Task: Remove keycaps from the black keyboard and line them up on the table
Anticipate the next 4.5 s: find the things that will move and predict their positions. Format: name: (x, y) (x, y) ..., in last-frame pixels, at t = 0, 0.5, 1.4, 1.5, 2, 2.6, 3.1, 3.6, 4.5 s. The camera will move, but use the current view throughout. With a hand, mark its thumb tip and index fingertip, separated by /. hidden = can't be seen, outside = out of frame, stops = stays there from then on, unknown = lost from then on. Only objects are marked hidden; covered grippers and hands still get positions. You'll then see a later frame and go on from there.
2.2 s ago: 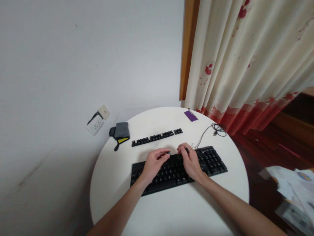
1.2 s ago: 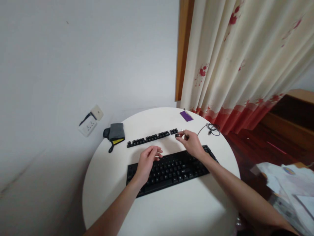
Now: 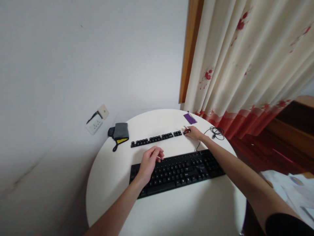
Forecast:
wire keycap puller with black handle: (188, 130) (190, 128) (220, 148) (218, 149) (212, 150) (218, 146) (185, 147) (184, 154) (184, 154)
black keycap: hidden hidden hidden hidden hidden (208, 152) (171, 153) (173, 157) (175, 157)
left hand: (160, 148)/(163, 153) (161, 148)/(163, 153) (163, 149)/(164, 153) (162, 149)/(164, 153) (163, 149)/(165, 154) (164, 149)/(166, 154) (168, 155)/(169, 145) (171, 158)/(172, 154) (172, 159)/(173, 156)
right hand: (186, 135)/(185, 133) (186, 134)/(186, 130) (213, 146)/(212, 151) (212, 146)/(211, 151) (207, 149)/(207, 153) (212, 143)/(211, 149) (178, 145)/(176, 152) (178, 152)/(175, 158) (179, 151)/(176, 157)

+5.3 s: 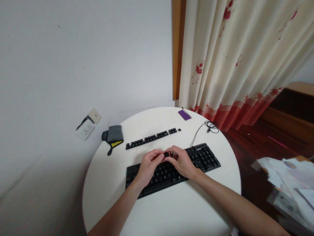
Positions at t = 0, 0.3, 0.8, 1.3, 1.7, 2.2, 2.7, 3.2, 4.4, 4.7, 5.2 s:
wire keycap puller with black handle: (174, 155) (188, 134) (186, 127) (186, 127) (186, 127) (188, 124) (214, 133) (213, 142) (192, 146) (180, 151) (177, 159)
black keycap: (166, 155) (180, 133) (183, 129) stops
black keycap: hidden hidden hidden hidden hidden hidden hidden hidden (178, 153) (167, 157) (168, 158)
left hand: (164, 155)/(165, 154) (157, 150)/(161, 153) (157, 150)/(160, 155) (157, 150)/(161, 155) (157, 150)/(161, 156) (157, 150)/(161, 155) (158, 151)/(161, 156) (159, 151)/(162, 156) (165, 156)/(167, 151) (167, 159)/(167, 154) (170, 161)/(169, 161)
right hand: (164, 159)/(164, 156) (178, 136)/(179, 133) (184, 131)/(184, 130) (184, 130)/(183, 129) (184, 130)/(183, 129) (185, 125)/(184, 124) (210, 132)/(208, 139) (206, 140)/(207, 147) (185, 141)/(183, 149) (172, 149)/(171, 158) (170, 158)/(169, 165)

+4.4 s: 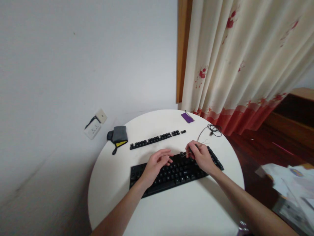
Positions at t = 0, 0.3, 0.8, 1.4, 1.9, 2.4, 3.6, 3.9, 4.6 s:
wire keycap puller with black handle: (196, 147) (183, 152) (181, 160) (185, 155) (182, 159) (193, 130) (190, 128) stops
black keycap: (182, 154) (171, 157) (172, 159) (173, 159) (172, 158) (187, 133) stops
left hand: (169, 156)/(171, 152) (171, 160)/(171, 154) (174, 161)/(173, 161) (172, 162)/(173, 159) (171, 160)/(170, 156) (163, 150)/(166, 154) stops
right hand: (189, 142)/(187, 150) (176, 150)/(175, 158) (174, 158)/(173, 165) (179, 152)/(176, 160) (176, 158)/(171, 156) (188, 136)/(187, 133) (189, 133)/(188, 131) (188, 133)/(188, 131) (185, 133)/(187, 127)

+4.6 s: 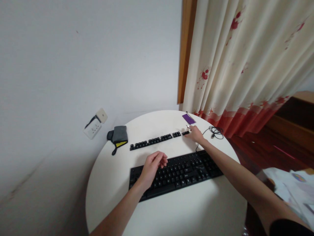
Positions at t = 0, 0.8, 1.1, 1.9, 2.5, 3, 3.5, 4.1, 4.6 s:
wire keycap puller with black handle: (190, 129) (224, 147) (221, 147) (224, 148) (218, 144) (181, 149) (180, 154) (187, 153) (177, 158)
black keycap: hidden hidden hidden hidden (204, 147) (168, 156) stops
left hand: (164, 153)/(167, 159) (165, 153)/(168, 159) (165, 153)/(167, 159) (165, 154)/(168, 159) (168, 156)/(170, 159) (168, 157)/(170, 153) (171, 161)/(171, 156) (169, 157)/(171, 156) (169, 159)/(167, 157)
right hand: (186, 135)/(188, 129) (222, 142)/(220, 148) (217, 144)/(216, 150) (217, 145)/(215, 151) (210, 140)/(207, 145) (174, 146)/(171, 152) (173, 153)/(172, 161) (181, 149)/(179, 156) (169, 161)/(168, 158)

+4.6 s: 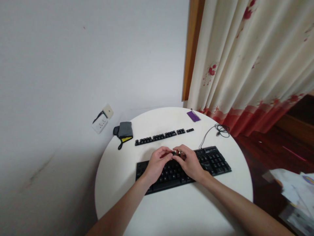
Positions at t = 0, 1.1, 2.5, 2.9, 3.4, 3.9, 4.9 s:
wire keycap puller with black handle: (182, 154) (199, 126) (192, 126) (188, 127) (188, 127) (186, 127) (193, 114)
black keycap: (174, 153) (196, 129) (194, 128) hidden hidden hidden (195, 130)
left hand: (173, 155)/(172, 153) (167, 147)/(168, 154) (167, 148)/(169, 154) (167, 148)/(170, 155) (168, 149)/(171, 157) (168, 149)/(171, 156) (163, 146)/(166, 152)
right hand: (173, 157)/(173, 154) (197, 130)/(196, 128) (190, 131)/(189, 127) (189, 133)/(187, 130) (188, 131)/(186, 128) (187, 129)/(185, 129) (189, 114)/(186, 116)

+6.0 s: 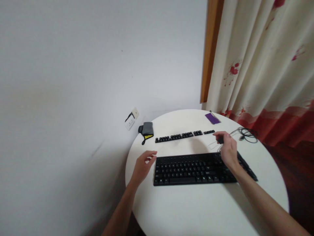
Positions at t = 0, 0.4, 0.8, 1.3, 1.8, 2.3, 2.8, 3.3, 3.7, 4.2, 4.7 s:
wire keycap puller with black handle: (221, 140) (207, 147) (179, 158) (169, 162) (165, 165) (161, 164) (166, 163) (173, 171) (177, 171) (180, 170) (182, 167)
black keycap: hidden hidden hidden hidden hidden hidden (157, 169) (162, 168) (165, 167) (168, 169) (157, 146)
left hand: (156, 156)/(157, 154) (158, 168)/(161, 166) (157, 168)/(161, 167) (155, 169)/(159, 167) (153, 169)/(158, 167) (152, 171)/(158, 170) (155, 171)/(159, 167) (160, 170)/(162, 167) (165, 170)/(165, 167) (167, 174)/(170, 170) (155, 146)/(156, 144)
right hand: (227, 134)/(214, 136) (211, 140)/(201, 144) (176, 153)/(174, 159) (164, 162)/(164, 164) (160, 165)/(160, 168) (158, 165)/(158, 169) (161, 165)/(161, 167) (167, 169)/(165, 169) (170, 168)/(165, 165) (171, 167)/(169, 164) (174, 163)/(172, 163)

